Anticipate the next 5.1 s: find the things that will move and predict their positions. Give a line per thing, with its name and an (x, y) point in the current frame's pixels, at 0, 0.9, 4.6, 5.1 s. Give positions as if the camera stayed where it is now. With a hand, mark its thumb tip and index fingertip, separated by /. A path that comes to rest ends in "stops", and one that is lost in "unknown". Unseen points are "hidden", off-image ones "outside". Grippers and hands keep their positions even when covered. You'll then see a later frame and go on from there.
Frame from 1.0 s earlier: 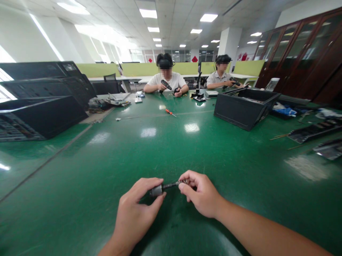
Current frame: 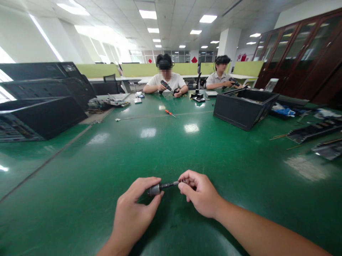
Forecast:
metal cylinder with dark shaft: (157, 189) (150, 183) hidden hidden
left hand: (160, 191)/(161, 183) (156, 184)/(148, 177) unknown
right hand: (179, 185)/(178, 186) (178, 185)/(177, 185) (166, 216)/(165, 213) (180, 190)/(177, 175)

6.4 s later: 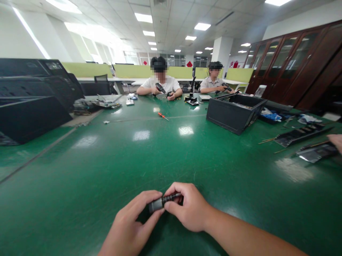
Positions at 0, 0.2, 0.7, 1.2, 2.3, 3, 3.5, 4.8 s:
left hand: (160, 209)/(161, 198) (160, 209)/(162, 198) (160, 211)/(164, 199) (158, 212)/(162, 201) (157, 210)/(162, 201) (154, 210)/(160, 201) (154, 210)/(160, 201) (151, 209)/(157, 200)
right hand: (167, 207)/(164, 204) (166, 207)/(163, 205) (168, 199)/(169, 209) (168, 199)/(170, 209) (165, 203)/(166, 207) (166, 201)/(167, 205) (167, 202)/(168, 206) (167, 199)/(170, 204)

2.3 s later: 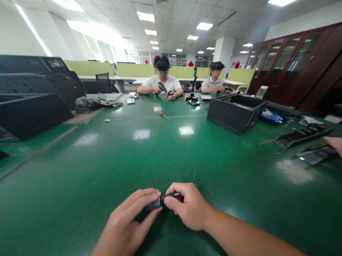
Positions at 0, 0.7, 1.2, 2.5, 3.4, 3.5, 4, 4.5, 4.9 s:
metal cylinder with dark shaft: (158, 203) (156, 202) (156, 202) (154, 201) (152, 200) (152, 200) (149, 199) (148, 199) (146, 199)
small metal coil spring: (169, 196) (169, 195) (170, 196) (171, 192) stops
left hand: (156, 208)/(162, 199) (154, 208)/(160, 199) (153, 208)/(160, 199) (151, 207)/(157, 198) (150, 206)/(155, 196) (150, 205)/(155, 196) (148, 205)/(153, 196) (146, 205)/(151, 195) (145, 204)/(149, 196)
right hand: (165, 201)/(166, 205) (166, 200)/(167, 204) (166, 200)/(168, 204) (167, 198)/(169, 202) stops

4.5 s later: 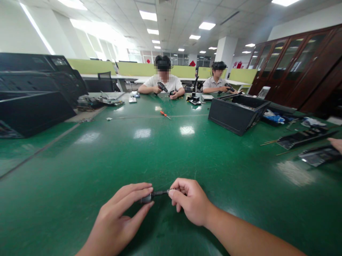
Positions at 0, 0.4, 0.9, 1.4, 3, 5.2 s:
small metal coil spring: (174, 190) (174, 189) (175, 190) (175, 189) (184, 179) hidden
right hand: (167, 193)/(171, 199) (168, 193)/(171, 198) (169, 193)/(171, 198) (170, 192)/(172, 197) (185, 168)/(187, 188) (160, 226)/(156, 223)

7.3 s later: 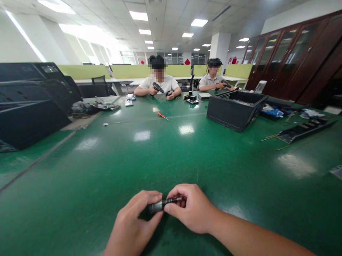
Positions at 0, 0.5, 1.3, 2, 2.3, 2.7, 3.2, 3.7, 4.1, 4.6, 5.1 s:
metal cylinder with dark shaft: (160, 206) (160, 206) (160, 206) (159, 206) (159, 205) (158, 205) (157, 204) (157, 204) (156, 203) stops
small metal coil spring: (169, 201) (170, 202) (170, 202) (171, 201) (171, 200) (172, 200) (173, 199) (174, 198) stops
right hand: (166, 208)/(166, 206) (167, 208)/(168, 206) (169, 208)/(168, 207) (169, 208)/(169, 208) (170, 207)/(170, 207) (170, 207)/(171, 208) (171, 206)/(171, 207) (171, 205)/(172, 205) (171, 204)/(173, 204) (171, 202)/(173, 206) (171, 201)/(173, 205)

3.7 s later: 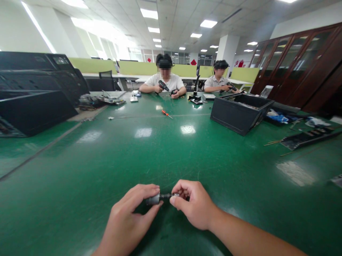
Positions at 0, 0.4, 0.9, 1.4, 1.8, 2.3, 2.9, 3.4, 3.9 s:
metal cylinder with dark shaft: (157, 198) (156, 197) (155, 197) (154, 197) (154, 196) (153, 196) (151, 194) stops
left hand: (157, 200)/(159, 192) (156, 200)/(158, 192) (155, 200)/(156, 192) (155, 199)/(156, 191) (155, 199)/(156, 191) (155, 198)/(155, 190) (153, 197)/(153, 189) stops

